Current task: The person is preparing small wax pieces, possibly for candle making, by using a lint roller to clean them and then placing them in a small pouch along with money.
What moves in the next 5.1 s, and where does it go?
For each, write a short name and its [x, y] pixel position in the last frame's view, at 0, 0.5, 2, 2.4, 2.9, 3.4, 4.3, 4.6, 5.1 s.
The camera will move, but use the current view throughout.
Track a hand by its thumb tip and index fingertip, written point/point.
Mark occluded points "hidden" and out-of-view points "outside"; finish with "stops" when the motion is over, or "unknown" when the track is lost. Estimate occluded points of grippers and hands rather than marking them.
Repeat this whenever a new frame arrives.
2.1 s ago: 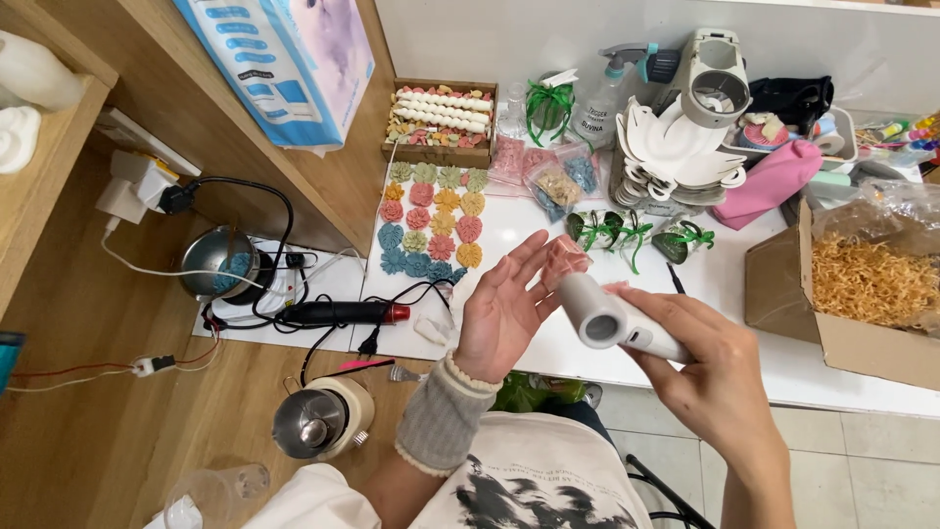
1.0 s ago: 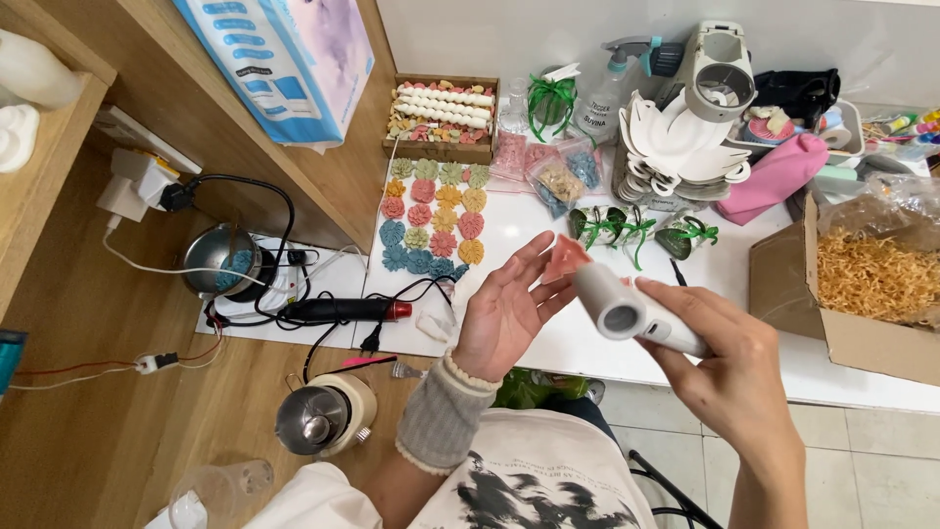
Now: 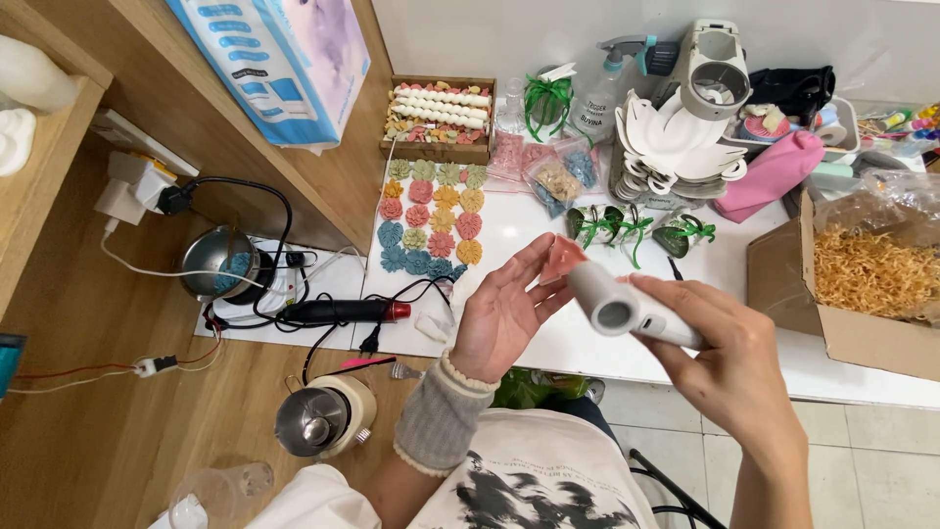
white handheld blower: [626, 307] [619, 322] [632, 296] [612, 321] [608, 313] [620, 300] stops
left hand: [511, 262]/[552, 236] [519, 262]/[551, 261] [534, 278]/[543, 239] [529, 273]/[544, 240] [533, 274]/[548, 240] [530, 274]/[545, 238] stops
right hand: [638, 332]/[636, 278] [636, 350]/[627, 290] [643, 324]/[641, 269] [637, 351]/[616, 288] [629, 339]/[617, 281] [637, 328]/[632, 268] stops

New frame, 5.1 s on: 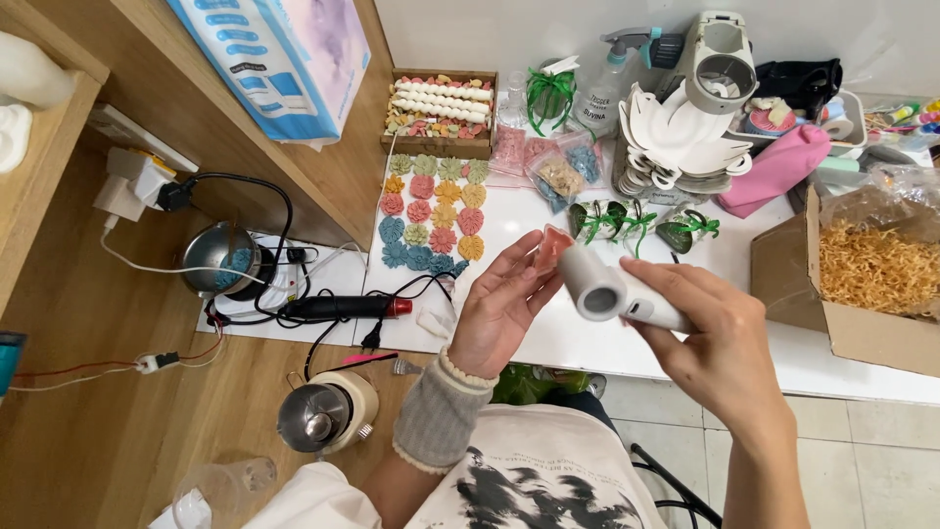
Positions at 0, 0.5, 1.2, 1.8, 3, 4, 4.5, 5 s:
white handheld blower: [614, 292] [607, 297] [593, 318] [611, 293] [658, 329] [725, 333] [703, 323] [706, 311]
pink triangular wax piece: [552, 247] [550, 248] [551, 250] [549, 250] [579, 296] [577, 308] [576, 313] hidden
left hand: [527, 272]/[537, 236] [517, 266]/[536, 235] [516, 269]/[535, 236] [515, 272]/[535, 236] [580, 313]/[581, 286] [612, 322]/[621, 299] [562, 313]/[521, 275] [623, 321]/[607, 265]
right hand: [633, 321]/[625, 260] [627, 319]/[617, 264] [633, 346]/[603, 282] [635, 321]/[625, 258] [659, 349]/[662, 312] [730, 355]/[726, 324] [714, 343]/[704, 316] [709, 333]/[711, 308]

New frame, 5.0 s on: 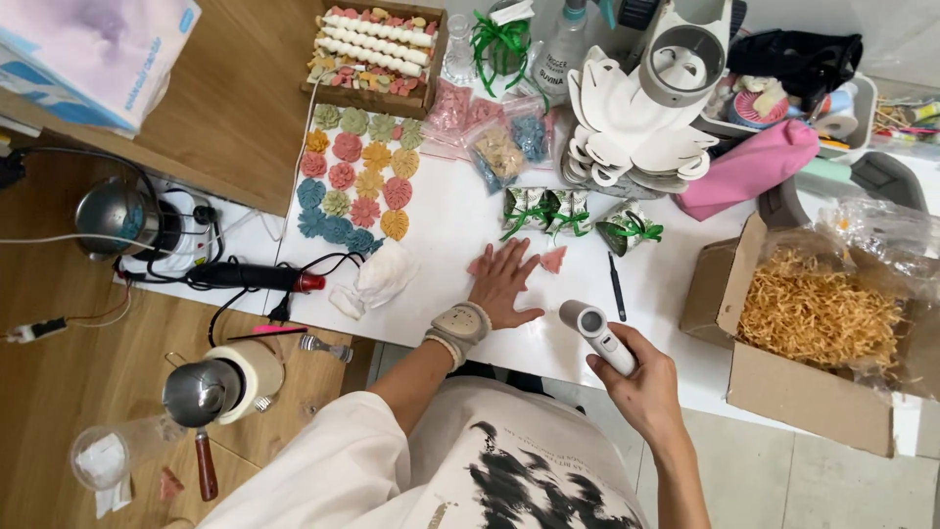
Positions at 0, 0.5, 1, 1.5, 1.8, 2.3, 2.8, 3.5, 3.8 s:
white handheld blower: [598, 332] [596, 324] [557, 291] [575, 287] [568, 292] [525, 297] [528, 302] [560, 294] [550, 301]
left hand: [540, 314]/[533, 253] [542, 310]/[546, 273] [517, 319]/[522, 247] [539, 322]/[545, 292] [521, 307]/[508, 248] [487, 339]/[458, 269] [487, 337]/[459, 266] [482, 273]/[481, 259] [509, 289]/[509, 269]
right hand: [592, 358]/[605, 329] [572, 347]/[584, 328] [553, 323]/[557, 295] [571, 322]/[573, 293] [570, 325]/[566, 296] [535, 327]/[528, 293] [547, 332]/[530, 294] [567, 325]/[559, 295] [562, 333]/[551, 299]

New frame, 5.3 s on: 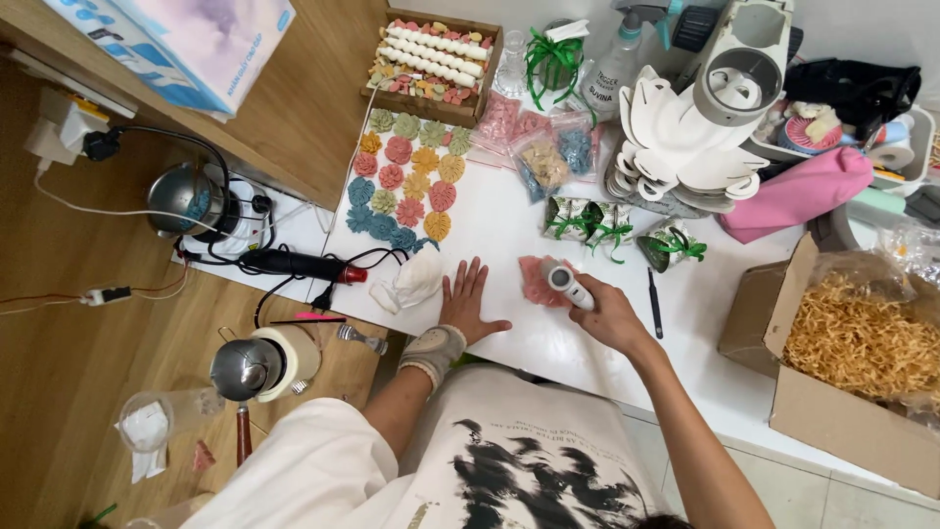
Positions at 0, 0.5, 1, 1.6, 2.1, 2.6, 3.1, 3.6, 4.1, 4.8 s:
white handheld blower: [568, 285] [585, 284] [601, 295] [585, 290] [583, 293] [584, 294] [583, 293] [583, 293] [596, 299] [588, 305]
left hand: [509, 326]/[481, 265] [509, 327]/[482, 266] [555, 272]/[560, 268] [518, 301]/[520, 292] [519, 288]/[516, 287] [516, 289]/[511, 285] [516, 293]/[524, 289] [530, 290]/[519, 284] [510, 285]/[515, 282] [521, 282]/[507, 296]
right hand: [575, 315]/[569, 286] [590, 312]/[584, 284] [602, 328]/[597, 307] [595, 318]/[587, 294] [592, 323]/[583, 295] [593, 324]/[584, 293] [592, 323]/[582, 292] [593, 322]/[584, 294] [604, 328]/[596, 300] [597, 334]/[590, 301]

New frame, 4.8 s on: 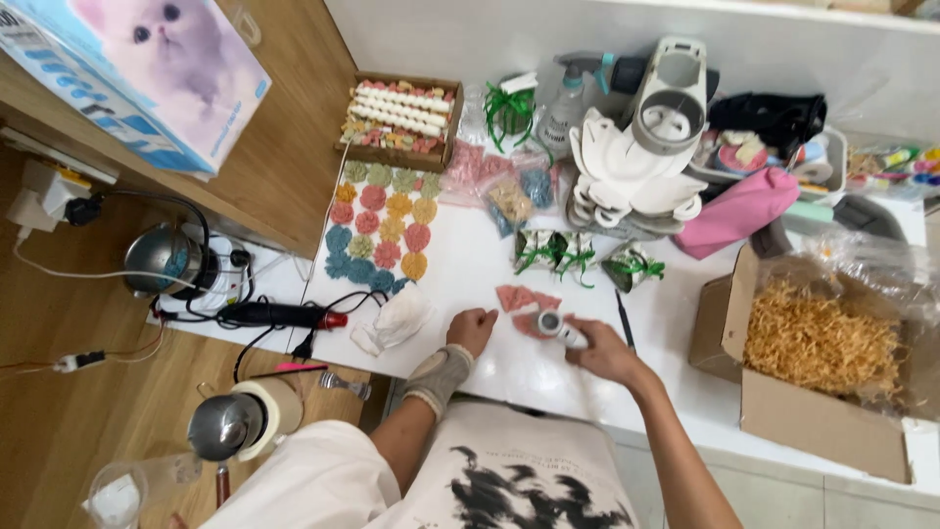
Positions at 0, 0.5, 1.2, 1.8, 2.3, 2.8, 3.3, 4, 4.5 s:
white handheld blower: [560, 329] [570, 314] [561, 318] [543, 325] [546, 328] [539, 320] [528, 322] [528, 320] [535, 316]
left hand: [497, 313]/[485, 328] [554, 355]/[573, 330] [483, 347]/[453, 296] [480, 370]/[449, 305] [480, 370]/[448, 304] [479, 371]/[447, 305] [478, 371]/[446, 305] [480, 369]/[448, 305] [445, 254]/[427, 227]
right hand: [570, 356]/[561, 326] [581, 343]/[567, 325] [568, 345]/[560, 319] [557, 351]/[544, 324] [560, 355]/[544, 325] [548, 349]/[536, 320] [544, 349]/[526, 323] [548, 343]/[527, 315] [543, 342]/[534, 315]

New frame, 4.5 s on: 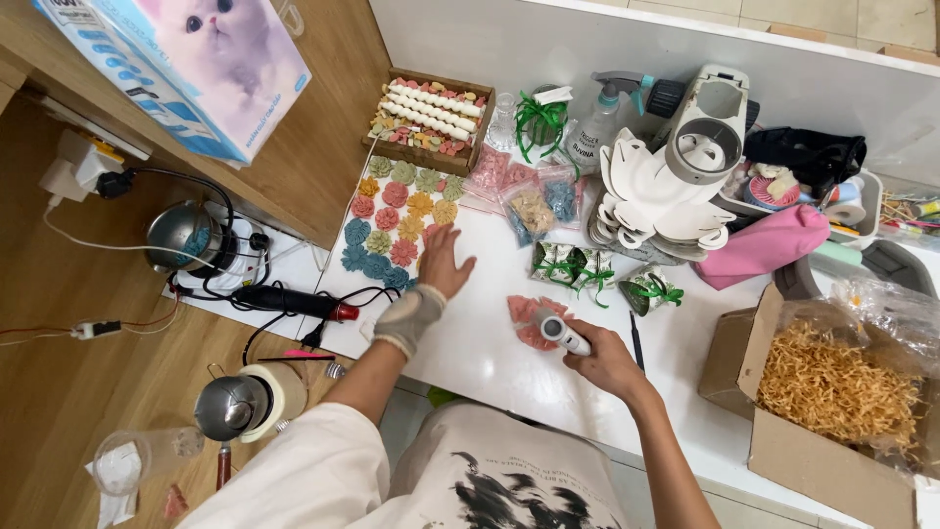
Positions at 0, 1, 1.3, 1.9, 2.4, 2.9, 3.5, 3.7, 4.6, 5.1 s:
white handheld blower: [562, 334] [556, 316] [557, 312] [554, 311] [557, 311] [562, 324] [557, 336] [560, 330] [571, 337] [580, 332]
left hand: [473, 260]/[457, 231] [449, 180]/[449, 166] [434, 176]/[441, 167] [442, 176]/[443, 172] [451, 138]/[452, 134] [515, 356]/[493, 301] [512, 373]/[494, 307] [512, 372]/[494, 307] [513, 370]/[495, 305] [537, 356]/[535, 296]
right hand: [569, 361]/[561, 332] [558, 339]/[558, 305] [560, 338]/[559, 306] [554, 334]/[554, 301] [557, 336]/[554, 303] [571, 351]/[562, 315] [569, 361]/[557, 328] [575, 358]/[562, 323] [585, 364]/[571, 331] [592, 360]/[580, 327]

